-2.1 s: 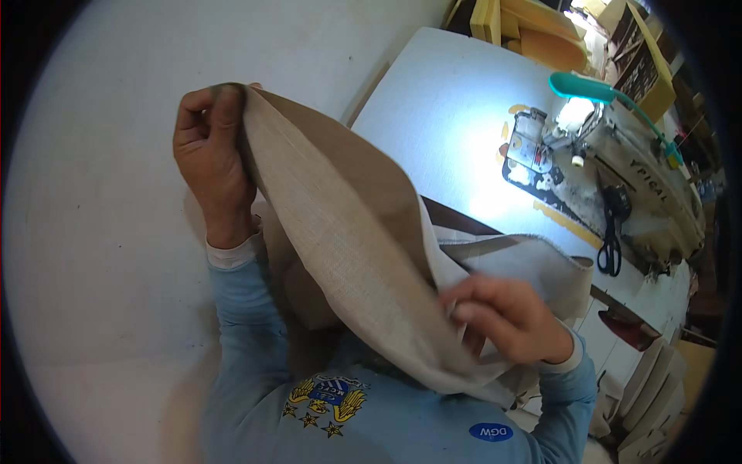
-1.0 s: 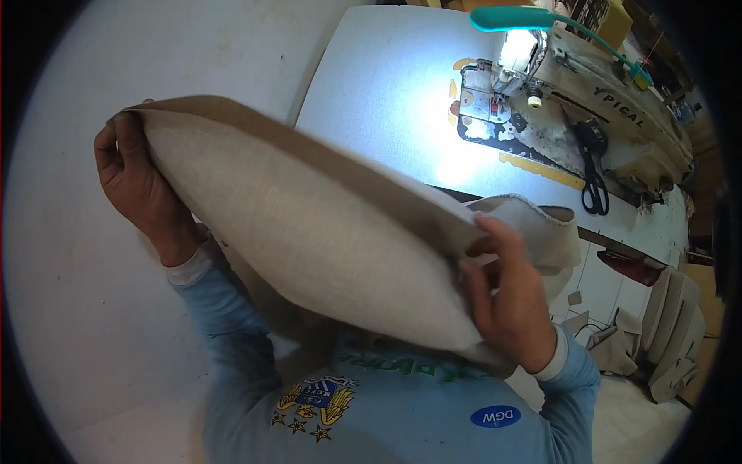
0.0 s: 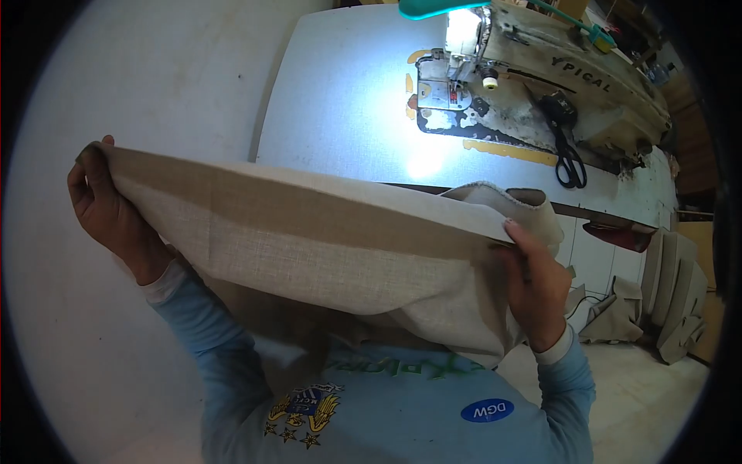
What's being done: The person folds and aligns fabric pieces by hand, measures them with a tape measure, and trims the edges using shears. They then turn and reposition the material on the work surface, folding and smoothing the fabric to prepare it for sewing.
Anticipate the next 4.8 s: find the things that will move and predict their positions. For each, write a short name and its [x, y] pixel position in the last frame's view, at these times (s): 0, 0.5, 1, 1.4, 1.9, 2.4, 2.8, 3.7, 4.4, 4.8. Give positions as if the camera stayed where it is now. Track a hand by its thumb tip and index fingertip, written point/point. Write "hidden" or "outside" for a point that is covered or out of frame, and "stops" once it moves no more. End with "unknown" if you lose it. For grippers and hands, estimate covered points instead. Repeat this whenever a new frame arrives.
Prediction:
large beige fabric piece: [342, 249] [377, 229] [365, 227] [359, 230] [420, 273] [425, 218] [414, 223] [452, 221] [453, 243] [430, 244]
left hand: [88, 155]/[95, 151] [211, 110]/[215, 113] [268, 130]/[266, 127] [223, 103]/[216, 100] [450, 216]/[445, 199] [207, 93]/[202, 93] [172, 77]/[165, 83] [183, 126]/[180, 133] [253, 181]/[245, 184] [240, 180]/[233, 176]
right hand: [503, 251]/[507, 229] [525, 237]/[522, 234] [529, 237]/[529, 234] [516, 222]/[521, 221] [471, 208]/[473, 197] [573, 279]/[582, 255] [611, 401]/[626, 372] [668, 236]/[670, 222] [643, 226]/[641, 217] [633, 216]/[631, 209]

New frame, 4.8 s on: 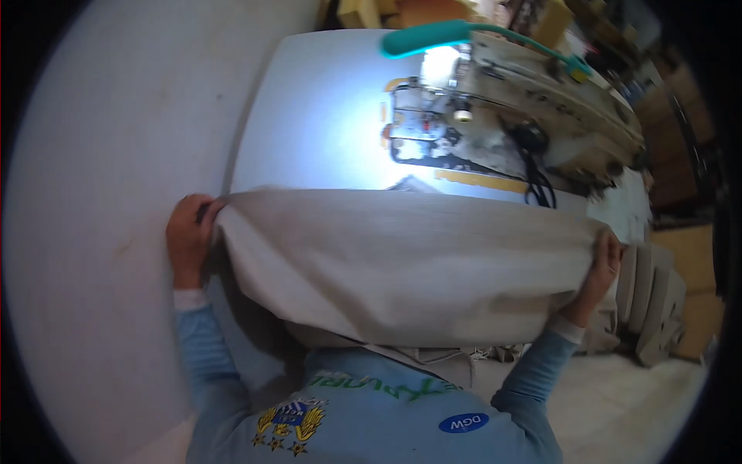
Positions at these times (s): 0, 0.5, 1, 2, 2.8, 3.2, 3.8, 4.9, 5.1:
large beige fabric piece: [400, 273] [418, 296] [409, 290] [384, 285] [388, 285] [386, 284] [375, 299] [393, 297] [355, 286]
black shears: [534, 176] [534, 176] [534, 176] [512, 215] [489, 227] [496, 233] [625, 212] [614, 209] [614, 209]
left hand: [216, 204]/[209, 200] [524, 232]/[519, 220] [475, 215]/[475, 215] [426, 207]/[428, 204] [431, 209]/[433, 205] [437, 209]/[438, 207] [414, 239]/[414, 220] [293, 326]/[291, 306] [324, 374]/[331, 354]
right hand: [602, 236]/[601, 230] [531, 224]/[529, 216] [484, 218]/[482, 211] [511, 253]/[511, 208] [498, 260]/[496, 221] [504, 253]/[509, 223] [621, 219]/[627, 212] [665, 263]/[672, 248] [608, 235]/[610, 208]

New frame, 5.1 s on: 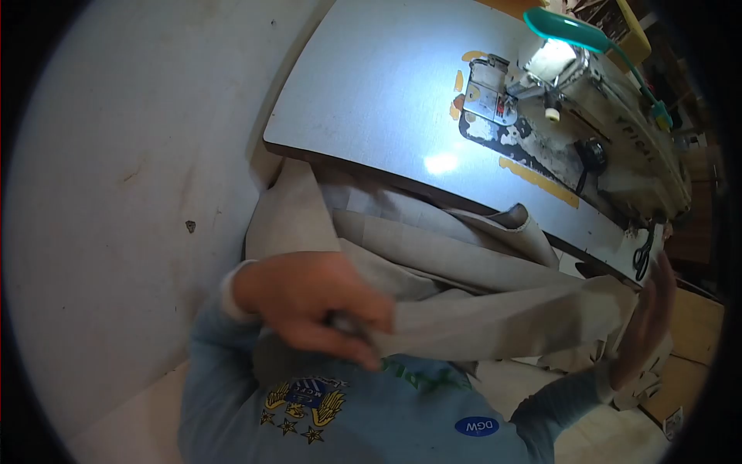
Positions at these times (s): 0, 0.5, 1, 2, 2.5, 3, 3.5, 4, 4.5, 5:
large beige fabric piece: [423, 273] [399, 257] [426, 296] [398, 309] [392, 305] [381, 310] [381, 297] [388, 306] stops
beige fabric piece with seam: hidden hidden hidden hidden hidden [325, 212] [334, 214] [269, 213] [331, 217] [342, 209]
left hand: [368, 370]/[378, 347] [403, 350]/[403, 337] [343, 252]/[351, 236] [324, 310]/[345, 265] [343, 253]/[345, 231] [339, 233]/[336, 237] [311, 190]/[307, 190] [255, 218]/[254, 214] [358, 230]/[360, 216] [325, 215]/[318, 204]
right hand: [647, 282]/[654, 257] [436, 268]/[440, 252] [509, 400]/[500, 392] [491, 359]/[482, 363] [500, 266]/[504, 238] [399, 282]/[382, 264] [399, 246]/[387, 235] [303, 288]/[269, 262] [377, 138]/[367, 124] [374, 137]/[369, 128]

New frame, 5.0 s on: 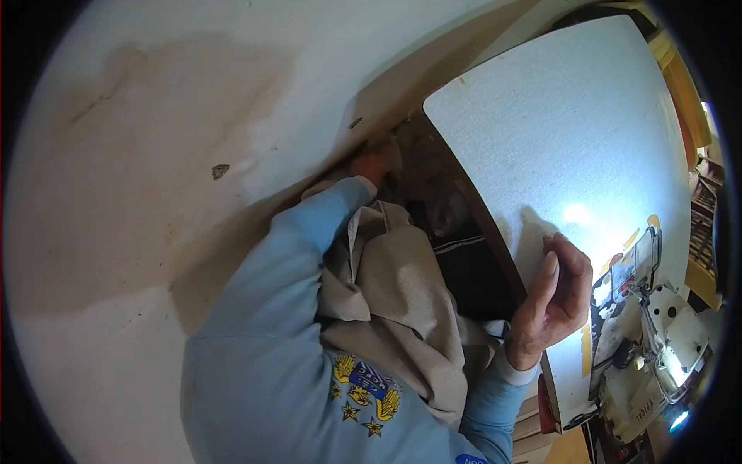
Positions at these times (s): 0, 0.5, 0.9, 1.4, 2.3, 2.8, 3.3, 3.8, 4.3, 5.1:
beige fabric piece with seam: [406, 180] hidden [611, 200] [669, 382] [294, 353] [412, 346] [436, 371] hidden [548, 336] [587, 360]
right hand: [552, 257]/[556, 238] [328, 379]/[463, 201] [643, 327]/[678, 255] [615, 232]/[612, 172] [304, 362]/[287, 329] outside/[537, 458] [543, 390]/[563, 398] outside [525, 406]/[515, 392] [525, 427]/[530, 430]

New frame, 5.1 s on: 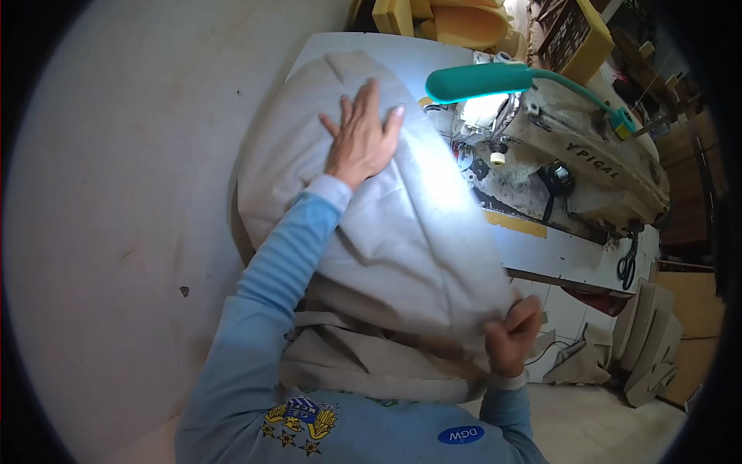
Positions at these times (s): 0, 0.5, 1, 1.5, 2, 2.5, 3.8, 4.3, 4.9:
beige fabric piece with seam: [371, 215] [391, 195] [387, 171] [366, 178] [361, 183] [364, 216] [377, 175] [367, 196] [380, 221]
left hand: [405, 117]/[373, 86] [437, 140]/[425, 96] [437, 64]/[428, 35] [322, 166]/[276, 139] [340, 118]/[299, 89] [316, 94]/[302, 64] [403, 69]/[393, 29] [309, 130]/[274, 103] [377, 266]/[387, 248]
right hand: [485, 316]/[502, 315] [479, 289]/[472, 272] [458, 197]/[466, 186] [406, 278]/[405, 270] [326, 312]/[328, 281] [456, 325]/[439, 305] [429, 276]/[435, 271] [410, 342]/[401, 322] [468, 330]/[478, 307]

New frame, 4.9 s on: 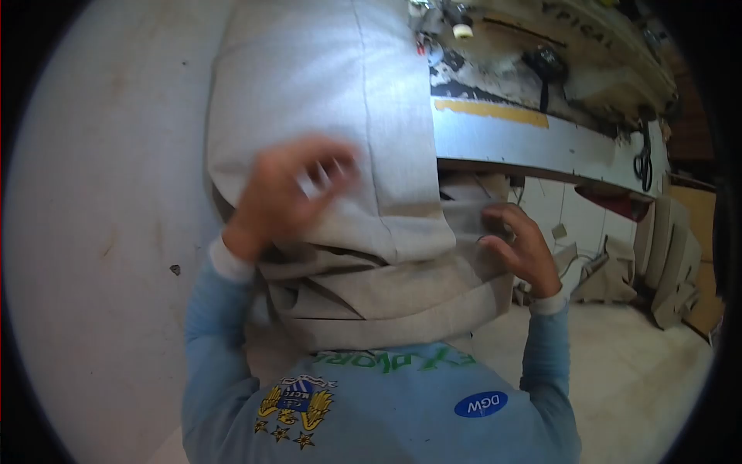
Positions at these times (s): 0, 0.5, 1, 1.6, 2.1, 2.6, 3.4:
large beige fabric piece: [383, 296] [421, 299] [444, 319] [422, 287] [386, 207] [409, 122] [337, 190]
left hand: [347, 179]/[354, 155] [402, 277]/[411, 241] [413, 320]/[410, 289] [333, 220]/[322, 212] [136, 44]/[131, 44] unknown
right hand: [479, 244]/[487, 216] [474, 315]/[478, 294] [510, 260]/[514, 252] [519, 263]/[525, 249] [602, 207]/[603, 201] [708, 208]/[704, 194] [704, 254]/[699, 247]

